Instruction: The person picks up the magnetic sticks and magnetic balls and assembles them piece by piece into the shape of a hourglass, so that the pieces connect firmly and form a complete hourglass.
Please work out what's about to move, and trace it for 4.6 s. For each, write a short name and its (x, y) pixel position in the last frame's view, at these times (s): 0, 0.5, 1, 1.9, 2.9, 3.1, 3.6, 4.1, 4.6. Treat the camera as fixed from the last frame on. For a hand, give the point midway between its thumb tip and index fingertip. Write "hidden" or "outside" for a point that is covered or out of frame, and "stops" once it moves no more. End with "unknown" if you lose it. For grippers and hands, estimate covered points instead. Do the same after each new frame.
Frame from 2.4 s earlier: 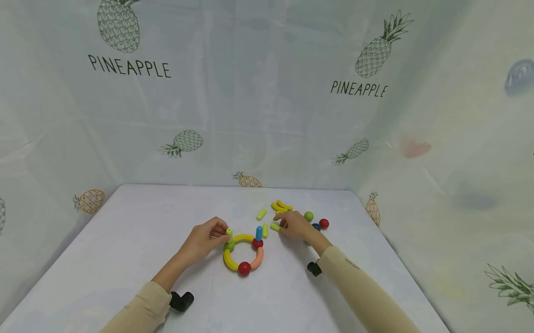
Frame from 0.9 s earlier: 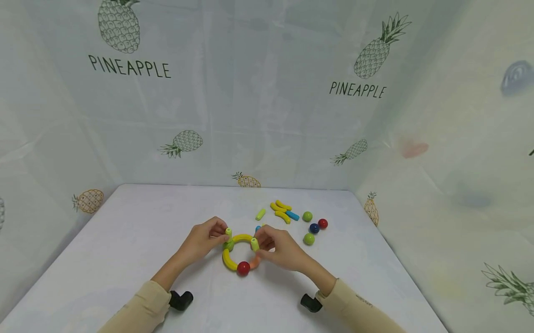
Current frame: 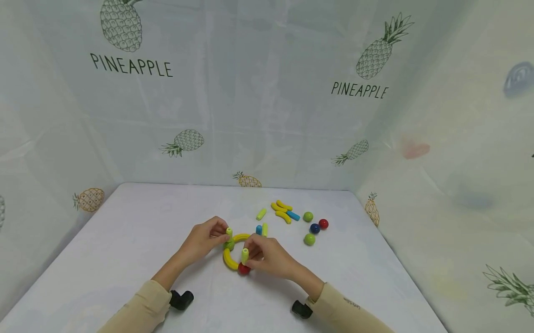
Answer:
green magnetic ball: (310, 240) (310, 240) (309, 240) (308, 241) (269, 220) (262, 219) (258, 222) (253, 224) (247, 226)
right hand: (245, 262) (247, 261) (287, 244) (310, 246) (269, 225) (261, 224) (258, 226) (253, 227) (247, 229)

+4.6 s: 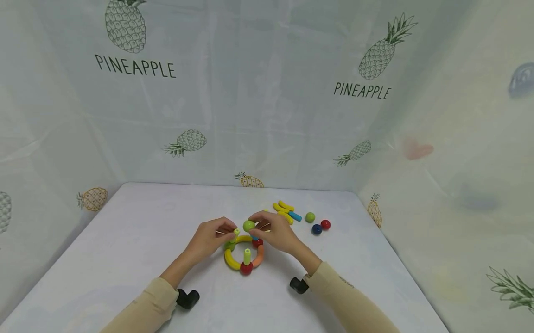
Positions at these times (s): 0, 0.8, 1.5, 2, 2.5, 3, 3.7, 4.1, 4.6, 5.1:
right hand: (249, 230) (245, 231) (246, 232) (252, 240) (248, 256) (247, 254) (250, 251) (251, 249) (251, 251) (252, 246)

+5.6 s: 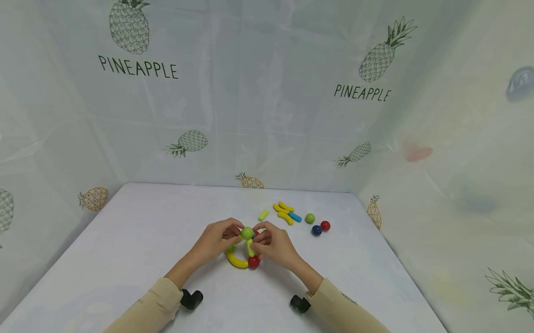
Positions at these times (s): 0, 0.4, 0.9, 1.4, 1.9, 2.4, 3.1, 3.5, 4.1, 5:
light green magnetic stick: (267, 228) (267, 228) (267, 228) (267, 231) (265, 231) (265, 234) (265, 219) (257, 218) (252, 220) (249, 222)
right hand: (252, 242) (251, 242) (270, 233) (265, 228) (264, 234) (264, 237) (262, 222) (256, 220) (251, 221) (249, 224)

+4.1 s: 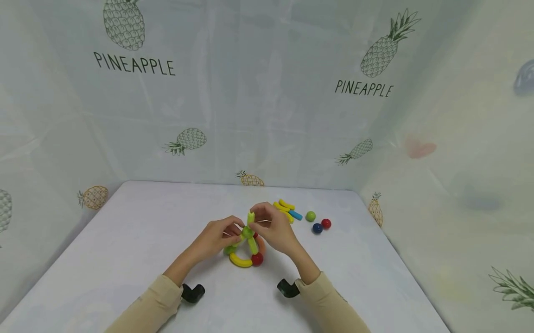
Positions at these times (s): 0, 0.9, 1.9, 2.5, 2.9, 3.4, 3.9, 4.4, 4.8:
left hand: (243, 237) (241, 238) (242, 231) (245, 226) stops
right hand: (250, 221) (249, 223) (249, 223) (250, 222) (251, 222) (272, 222) (313, 228) (315, 233) (314, 237)

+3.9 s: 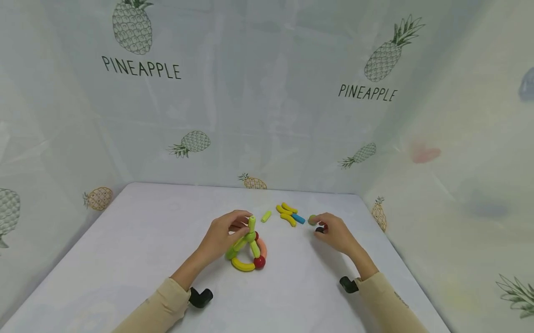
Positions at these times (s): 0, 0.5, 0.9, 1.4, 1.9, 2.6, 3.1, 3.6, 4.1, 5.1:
dark blue magnetic ball: (320, 229) (317, 232) (314, 235) (304, 233) (276, 219) (260, 211) (255, 213) (254, 213) (251, 212) (242, 212)
left hand: (252, 227) (251, 227) (251, 227) (251, 227) (251, 227) (250, 226) (250, 225) (249, 222) (248, 219) (241, 214)
right hand: (316, 231) (318, 236) (316, 240) (306, 236) (278, 222) (263, 215) (258, 217) (256, 216) (255, 217) (263, 217)

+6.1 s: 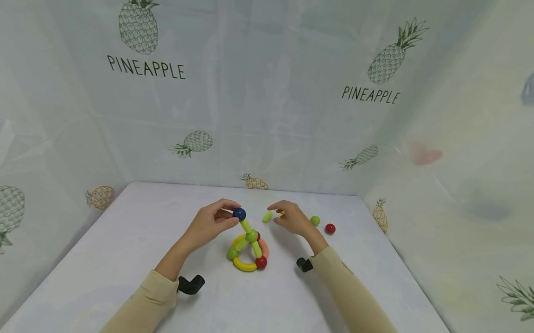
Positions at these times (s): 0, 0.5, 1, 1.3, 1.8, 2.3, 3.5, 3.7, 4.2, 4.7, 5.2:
light green magnetic stick: (267, 217) (267, 217) (268, 218) (267, 221) (267, 223) (264, 218) (254, 221) stops
right hand: (272, 217) (268, 220) (269, 222) (267, 225) (267, 226) (263, 222) (253, 225) (253, 226) (254, 227) stops

